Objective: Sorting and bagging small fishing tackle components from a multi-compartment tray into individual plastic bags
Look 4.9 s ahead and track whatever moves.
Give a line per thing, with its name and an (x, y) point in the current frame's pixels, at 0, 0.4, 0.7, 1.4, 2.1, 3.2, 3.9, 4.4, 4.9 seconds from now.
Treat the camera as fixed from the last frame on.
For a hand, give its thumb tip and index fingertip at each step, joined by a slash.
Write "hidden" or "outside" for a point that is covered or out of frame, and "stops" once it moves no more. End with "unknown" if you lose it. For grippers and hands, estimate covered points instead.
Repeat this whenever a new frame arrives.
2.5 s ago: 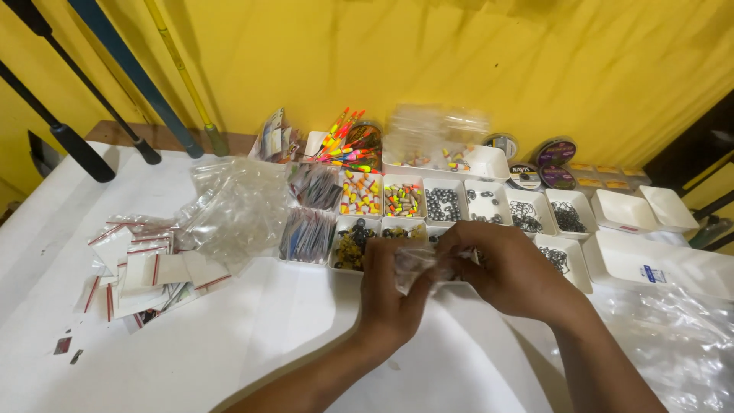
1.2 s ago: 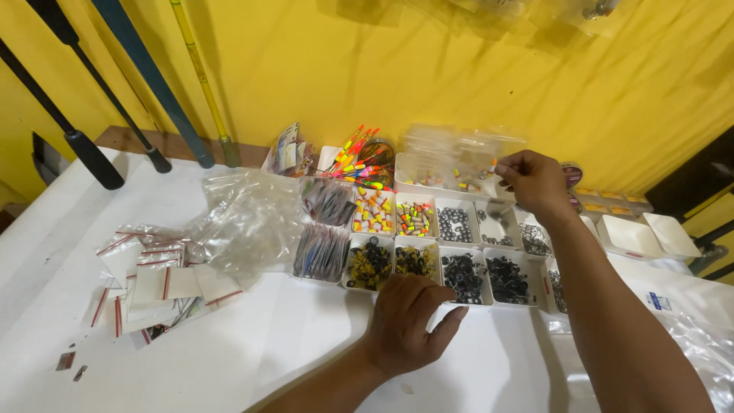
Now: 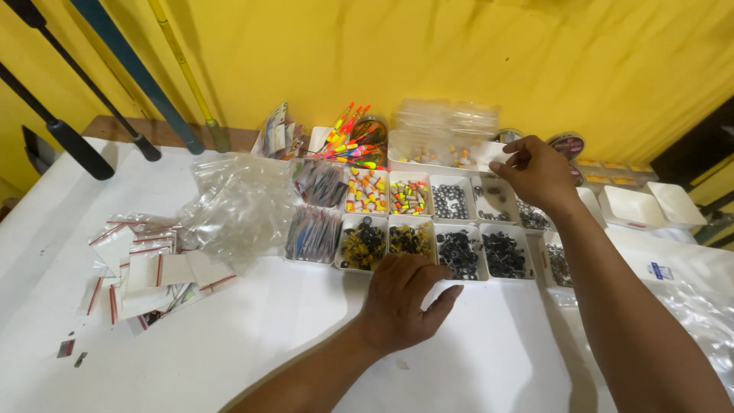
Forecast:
bunch of empty clear plastic bags: hidden (624, 365) (624, 365) (600, 349) (497, 342) (424, 360) (408, 361) (446, 359) (446, 359)
small clear zip bag: hidden hidden hidden hidden hidden hidden hidden (420, 306) (458, 257)
left hand: (457, 285)/(446, 276) (471, 323)/(474, 309) (451, 298)/(448, 283) (447, 293)/(442, 283) (436, 275)/(428, 267) (430, 269)/(420, 279) (403, 247)/(397, 257) (400, 244)/(400, 254) (440, 259)/(438, 253)
right hand: (493, 163)/(508, 154) (529, 189)/(533, 175) (554, 307)/(548, 269) (583, 365)/(601, 303) (521, 353)/(529, 325) (456, 336)/(451, 295) (381, 405)/(370, 333) (450, 304)/(447, 295) (471, 280)/(470, 263)

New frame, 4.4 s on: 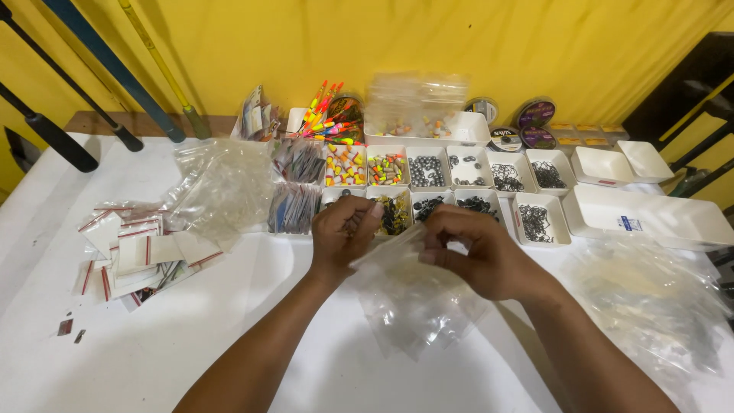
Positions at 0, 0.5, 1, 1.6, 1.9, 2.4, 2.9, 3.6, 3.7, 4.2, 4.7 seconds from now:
small clear zip bag: (396, 259) (430, 213) (433, 220) (417, 232) (411, 250) (415, 256) (430, 243) (420, 226) (421, 226) (423, 240) (417, 242)
left hand: (376, 206)/(378, 217) (412, 215)/(412, 211) (420, 223)/(416, 206) (436, 261)/(421, 197) (423, 267)/(424, 209) (430, 266)/(423, 221) (430, 247)/(435, 206) (384, 238)/(419, 183) (386, 249)/(417, 186) (438, 268)/(428, 196) (422, 254)/(415, 209)
right hand: (423, 255)/(419, 247) (444, 234)/(441, 217) (453, 212)/(454, 213) (413, 231)/(439, 240) (403, 258)/(435, 256) (420, 239)/(429, 250) (423, 242)/(436, 235) (438, 225)/(438, 220) (445, 225)/(441, 220) (424, 240)/(426, 236) (427, 242)/(426, 225)

